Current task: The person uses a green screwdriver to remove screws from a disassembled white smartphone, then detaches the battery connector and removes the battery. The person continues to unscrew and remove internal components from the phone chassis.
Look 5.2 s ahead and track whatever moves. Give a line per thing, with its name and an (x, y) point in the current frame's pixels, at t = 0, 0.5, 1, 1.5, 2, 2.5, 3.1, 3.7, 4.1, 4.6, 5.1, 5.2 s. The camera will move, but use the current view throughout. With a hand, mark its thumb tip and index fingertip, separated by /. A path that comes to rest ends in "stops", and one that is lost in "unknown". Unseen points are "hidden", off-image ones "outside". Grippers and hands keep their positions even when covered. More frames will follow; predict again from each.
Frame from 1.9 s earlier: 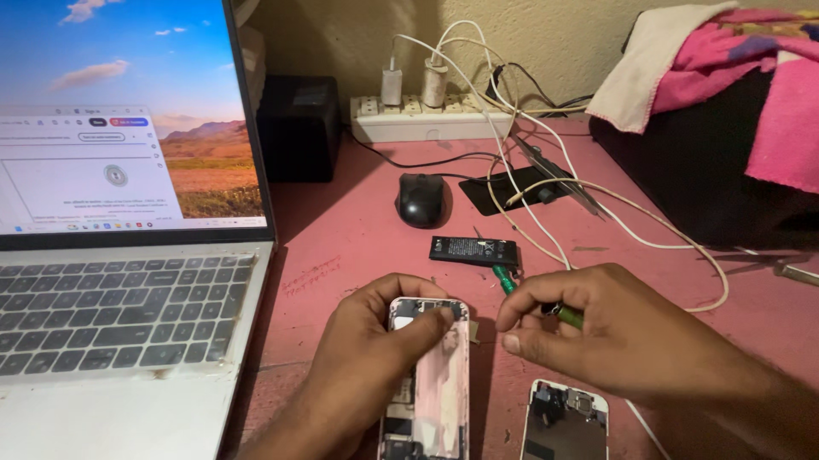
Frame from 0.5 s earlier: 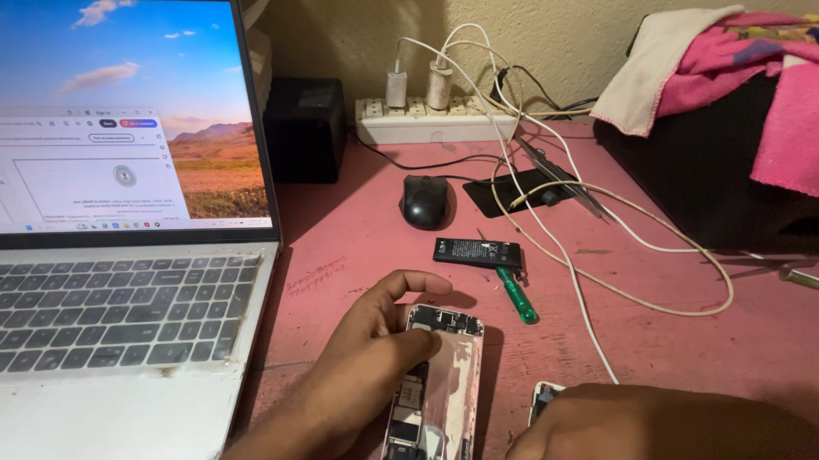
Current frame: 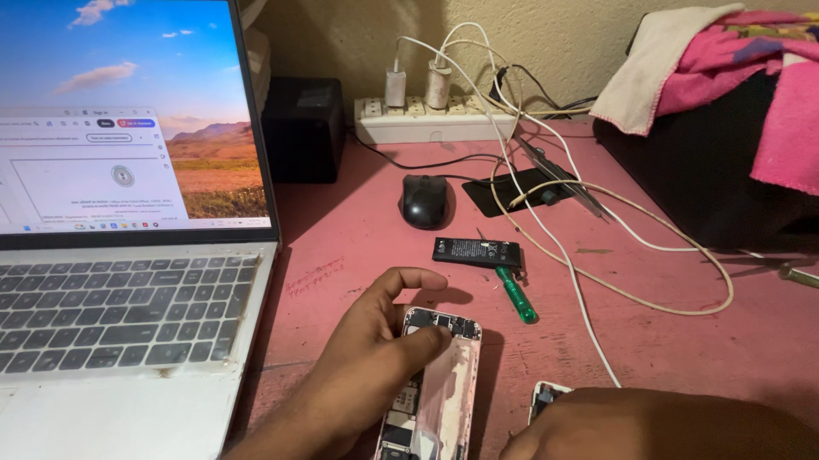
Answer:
rose-gold phone chassis: (435, 390) (429, 399) (452, 440) (456, 444) (458, 445) (425, 459) (430, 457) (426, 459) (431, 457) (438, 438) (449, 335) (449, 335)
lime-green metal screwdriver: hidden hidden hidden (541, 426) (549, 443) hidden hidden hidden hidden (546, 332) (575, 284) (577, 284)
left hand: (446, 334)/(452, 285) (454, 347)/(469, 338) outside outside/(483, 421) outside/(496, 415) (452, 443)/(488, 401) (449, 442)/(489, 405) (452, 439)/(490, 401) (454, 440)/(490, 408) (468, 422)/(483, 386) (468, 338)/(467, 269) (465, 340)/(468, 270)
right hand: outside outside outside outside/(490, 454) outside/(497, 459) (506, 452)/(498, 438) (504, 453)/(493, 442) (509, 448)/(497, 437) (510, 422)/(500, 419) (570, 270)/(542, 227) (631, 227)/(639, 214) (639, 228)/(642, 209)

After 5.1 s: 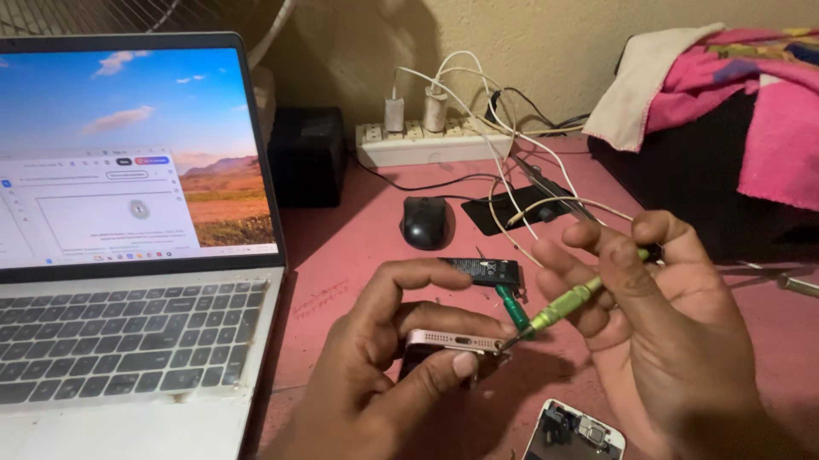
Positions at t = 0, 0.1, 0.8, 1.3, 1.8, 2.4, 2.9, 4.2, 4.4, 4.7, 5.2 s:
rose-gold phone chassis: (450, 354) (450, 355) (466, 379) (467, 378) (468, 369) (471, 375) (472, 373) (470, 374) (470, 379) (471, 377) (425, 329)
lime-green metal screwdriver: (572, 300) (573, 301) (609, 315) (620, 333) (605, 303) (590, 300) (588, 299) (602, 301) (608, 307) (604, 304) (555, 344)
left hand: (469, 357)/(466, 289) (466, 359)/(467, 291) (469, 383)/(483, 284) (464, 388)/(478, 272) (482, 373)/(464, 258) (480, 375)/(468, 259) (484, 371)/(469, 265) (483, 371)/(472, 265) (483, 376)/(476, 261) (469, 382)/(476, 265) (385, 272)/(371, 253)
right hand: (623, 244)/(630, 231) (629, 245)/(632, 226) (653, 276)/(692, 224) (655, 309)/(702, 243) (573, 316)/(675, 211) (577, 311)/(638, 210) (569, 308)/(639, 209) (578, 308)/(665, 197) (581, 316)/(674, 200) (573, 309)/(666, 197) (523, 318)/(494, 306)

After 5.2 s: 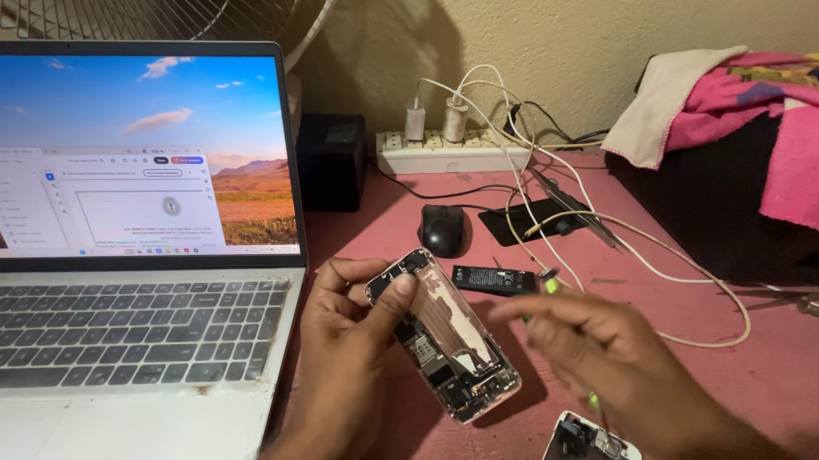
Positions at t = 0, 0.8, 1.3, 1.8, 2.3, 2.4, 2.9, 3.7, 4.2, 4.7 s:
rose-gold phone chassis: (444, 336) (436, 396) (469, 421) (421, 400) (427, 390) (435, 388) (462, 399) (486, 411) (492, 405) (483, 393)
lime-green metal screwdriver: (573, 358) (548, 351) (550, 307) (580, 317) (568, 316) (568, 323) (572, 366) stops
dark green plastic-handled screwdriver: (528, 318) (528, 318) (528, 318) (528, 318) (528, 318) (528, 318) (547, 290) (571, 272) (558, 252) (539, 313)
black phone battery: (494, 280) (494, 280) (494, 280) (494, 280) (494, 280) (494, 280) (491, 285) (501, 319) (492, 307) (492, 307)
left hand: (407, 278)/(393, 259) (431, 330)/(427, 311) (495, 374)/(497, 385) (425, 311)/(429, 330) (444, 331)/(428, 313) (459, 338)/(451, 326) (451, 390)/(447, 353) (477, 418)/(501, 366) (503, 407)/(511, 355) (505, 361)/(513, 339)
right hand: (540, 330)/(510, 317) (525, 332)/(499, 299) (532, 327)/(573, 219) (556, 309)/(574, 238) (555, 325)/(549, 284) (555, 330)/(536, 297) (544, 306)/(544, 275) (568, 285)/(597, 210) (566, 302)/(540, 274) (535, 367)/(521, 344)

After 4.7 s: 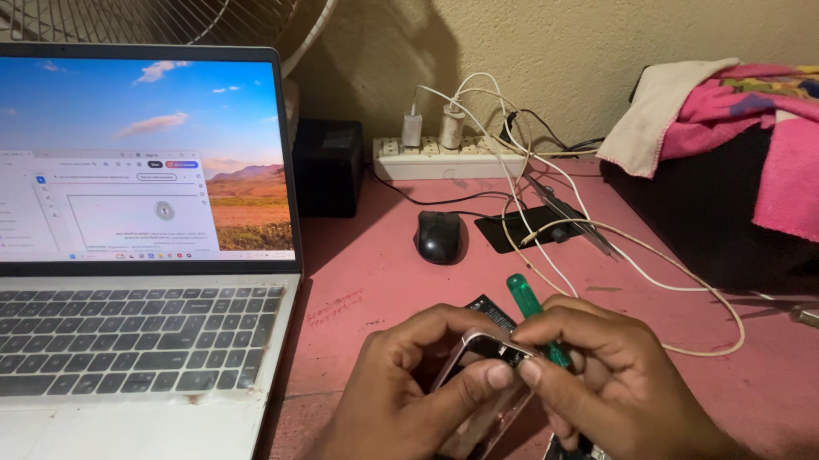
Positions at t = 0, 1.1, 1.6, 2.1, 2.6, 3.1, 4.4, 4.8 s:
rose-gold phone chassis: (480, 402) (478, 401) (477, 402) (424, 448) (446, 425) (438, 447) stops
white phone screen assembly: (568, 450) hidden hidden hidden hidden (558, 401) (538, 390) (537, 389)
dark green plastic-handled screwdriver: (537, 322) (530, 317) (521, 320) outside outside (568, 316) (542, 304) (540, 300)
left hand: (503, 371)/(510, 348) (500, 367)/(498, 354) (485, 357)/(487, 357) (449, 423)/(457, 415) (456, 447)/(480, 418) (505, 404)/(513, 415) (471, 346)/(494, 359) (470, 346)/(491, 358)
right hand: (532, 376)/(518, 352) (529, 373)/(508, 354) (513, 376)/(496, 358) outside outside (537, 363)/(531, 345) (550, 352)/(526, 340) (551, 351)/(528, 341)

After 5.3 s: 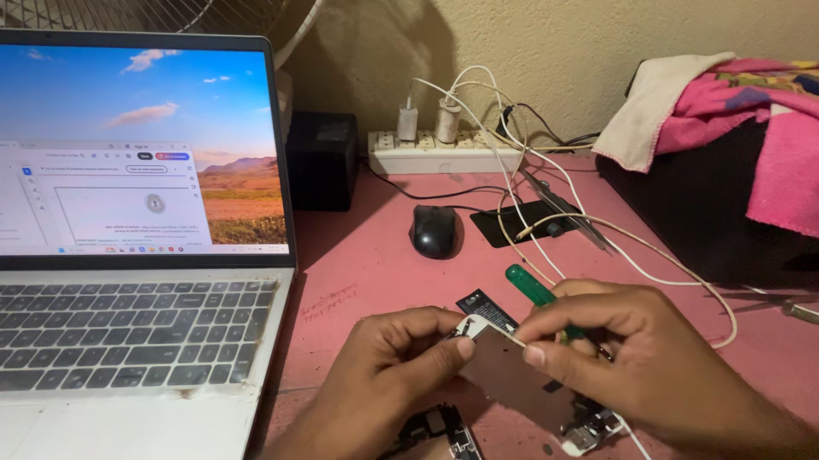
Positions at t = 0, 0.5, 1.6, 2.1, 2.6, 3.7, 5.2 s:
white phone screen assembly: (531, 383) (514, 377) (491, 297) (470, 362) (457, 360) (452, 330) (463, 333)
dark green plastic-handled screwdriver: (537, 293) (538, 311) (584, 237) (537, 306) (546, 294) (543, 340) (520, 324)
left hand: (469, 346)/(487, 352) (469, 348)/(489, 352) (436, 316)/(461, 284) (433, 313)/(437, 284) (447, 367)/(451, 284) (463, 349)/(452, 295) (495, 375)/(438, 283)
right hand: (540, 365)/(528, 347) (538, 387)/(514, 355) (602, 253)/(559, 261) (531, 360)/(515, 340) (530, 355)/(523, 334) (523, 398)/(498, 357) (516, 384)/(493, 359)

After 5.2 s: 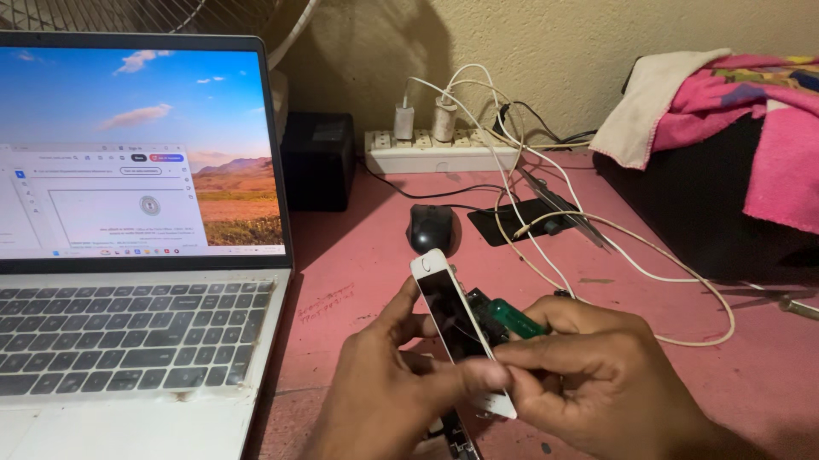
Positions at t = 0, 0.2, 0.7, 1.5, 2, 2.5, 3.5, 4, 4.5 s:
white phone screen assembly: (461, 332) (460, 330) (467, 339) (468, 343) (474, 346) (474, 352) (482, 366) (481, 364) (480, 359)
dark green plastic-handled screwdriver: (518, 322) (521, 318) (528, 314) (522, 313) (523, 296) (519, 312) (533, 309) (530, 311) (515, 320)
left hand: (493, 374)/(435, 282) (496, 373)/(438, 280) (487, 390)/(435, 278) (492, 396)/(445, 276) (497, 404)/(447, 285) (493, 403)/(436, 283) (478, 402)/(473, 274) (475, 411)/(473, 288) (468, 385)/(480, 310)
right hand: (514, 383)/(491, 358) (516, 380)/(498, 354) (515, 376)/(500, 347) (515, 389)/(504, 376) (519, 389)/(505, 352) (514, 384)/(501, 343) (504, 414)/(501, 304) (510, 420)/(494, 305) (514, 412)/(487, 325)

